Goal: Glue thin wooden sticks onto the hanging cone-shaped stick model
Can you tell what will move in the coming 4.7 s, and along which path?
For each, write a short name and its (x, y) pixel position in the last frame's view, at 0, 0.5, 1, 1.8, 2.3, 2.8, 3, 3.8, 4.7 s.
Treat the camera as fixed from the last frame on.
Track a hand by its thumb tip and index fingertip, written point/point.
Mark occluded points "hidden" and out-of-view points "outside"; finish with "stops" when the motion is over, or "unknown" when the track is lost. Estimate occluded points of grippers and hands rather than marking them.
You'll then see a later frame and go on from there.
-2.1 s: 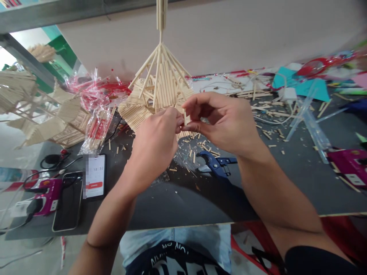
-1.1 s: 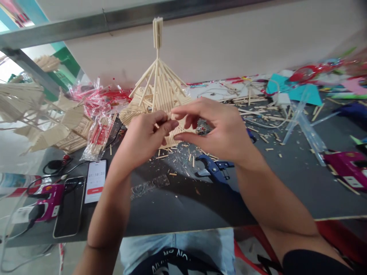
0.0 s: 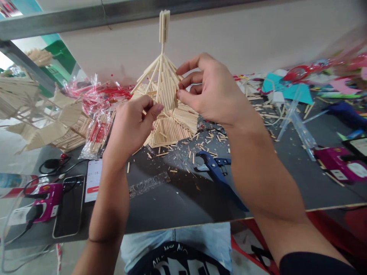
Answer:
short thin wooden stick: (177, 92) (176, 97) (176, 97) (176, 97) (176, 97) (176, 97) (176, 97) (174, 102) (177, 99)
left hand: (160, 109)/(155, 120) (161, 110)/(155, 121) (162, 110)/(155, 121) (164, 109)/(155, 120) (163, 110)/(156, 121) (163, 110)/(155, 121) (163, 110)/(155, 121) (164, 110)/(156, 122) (167, 98)/(163, 110)
right hand: (173, 99)/(179, 79) (200, 65)/(207, 74) (194, 57)/(192, 96) (204, 63)/(204, 81) (179, 94)/(182, 85) (192, 91)/(194, 87) (187, 105)/(185, 101) (183, 103)/(177, 107) (181, 106)/(178, 81)

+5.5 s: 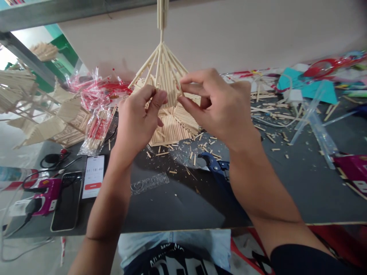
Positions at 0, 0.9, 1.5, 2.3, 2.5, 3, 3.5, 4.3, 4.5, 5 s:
right hand: (183, 99)/(178, 88) (182, 100)/(174, 105) (186, 98)/(177, 100) (182, 101)/(173, 103) (182, 98)/(173, 101) (190, 92)/(181, 95) (183, 98)/(173, 101) (181, 99)/(171, 104) (180, 100)/(173, 104) (179, 95)/(173, 100)

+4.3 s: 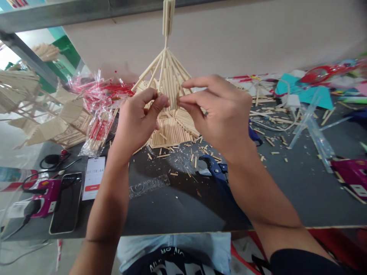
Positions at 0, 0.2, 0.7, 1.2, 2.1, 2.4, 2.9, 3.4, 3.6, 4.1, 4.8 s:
right hand: (185, 102)/(175, 106) (184, 103)/(177, 107) (183, 98)/(177, 102) (189, 92)/(185, 95) (186, 98)/(177, 103) (186, 94)/(176, 97) (194, 84)/(186, 88) (218, 95)/(213, 89) (225, 76)/(221, 74) (251, 27)/(214, 87) (243, 27)/(227, 80)

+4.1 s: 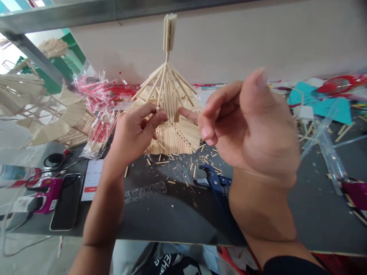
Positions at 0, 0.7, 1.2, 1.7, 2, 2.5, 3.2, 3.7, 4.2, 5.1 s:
right hand: (254, 67)/(212, 119) (248, 58)/(227, 109) (231, 85)/(242, 98) (221, 93)/(228, 104) (220, 94)/(229, 104) (219, 96)/(227, 106) (196, 105)/(191, 104) (187, 109)/(174, 112) (184, 106)/(177, 108) (187, 103)/(182, 104)

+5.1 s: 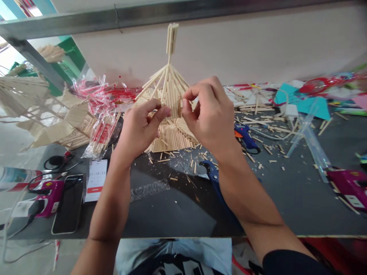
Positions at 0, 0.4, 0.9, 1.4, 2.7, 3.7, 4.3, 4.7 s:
short thin wooden stick: (182, 106) (184, 103) hidden hidden hidden (188, 164) (192, 168) (190, 168)
small metal blade: hidden hidden hidden hidden hidden (186, 156) (189, 164) (186, 164)
left hand: (169, 110)/(164, 120) (168, 110)/(164, 121) (166, 111)/(164, 120) (161, 110)/(159, 117) (216, 159)/(220, 160) (181, 167)/(180, 178) (188, 170)/(190, 176) (188, 171)/(187, 174)
right hand: (189, 100)/(184, 101) (191, 99)/(185, 98) (215, 95)/(213, 104) (240, 144)/(243, 150) (258, 177)/(253, 169) (190, 159)/(191, 161) (194, 162)/(195, 162) (191, 163)/(192, 163)

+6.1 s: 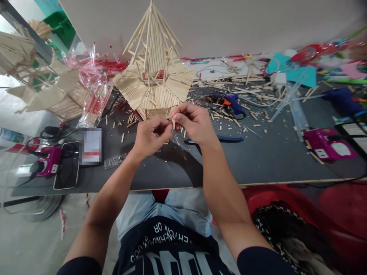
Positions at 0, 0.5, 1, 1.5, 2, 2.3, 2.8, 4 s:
left hand: (171, 128)/(172, 131) (177, 126)/(173, 131) (174, 126)/(173, 130) (171, 125)/(171, 128) (174, 126)/(174, 127) (178, 125)/(176, 129) (179, 126)/(175, 132) (165, 128)/(167, 127)

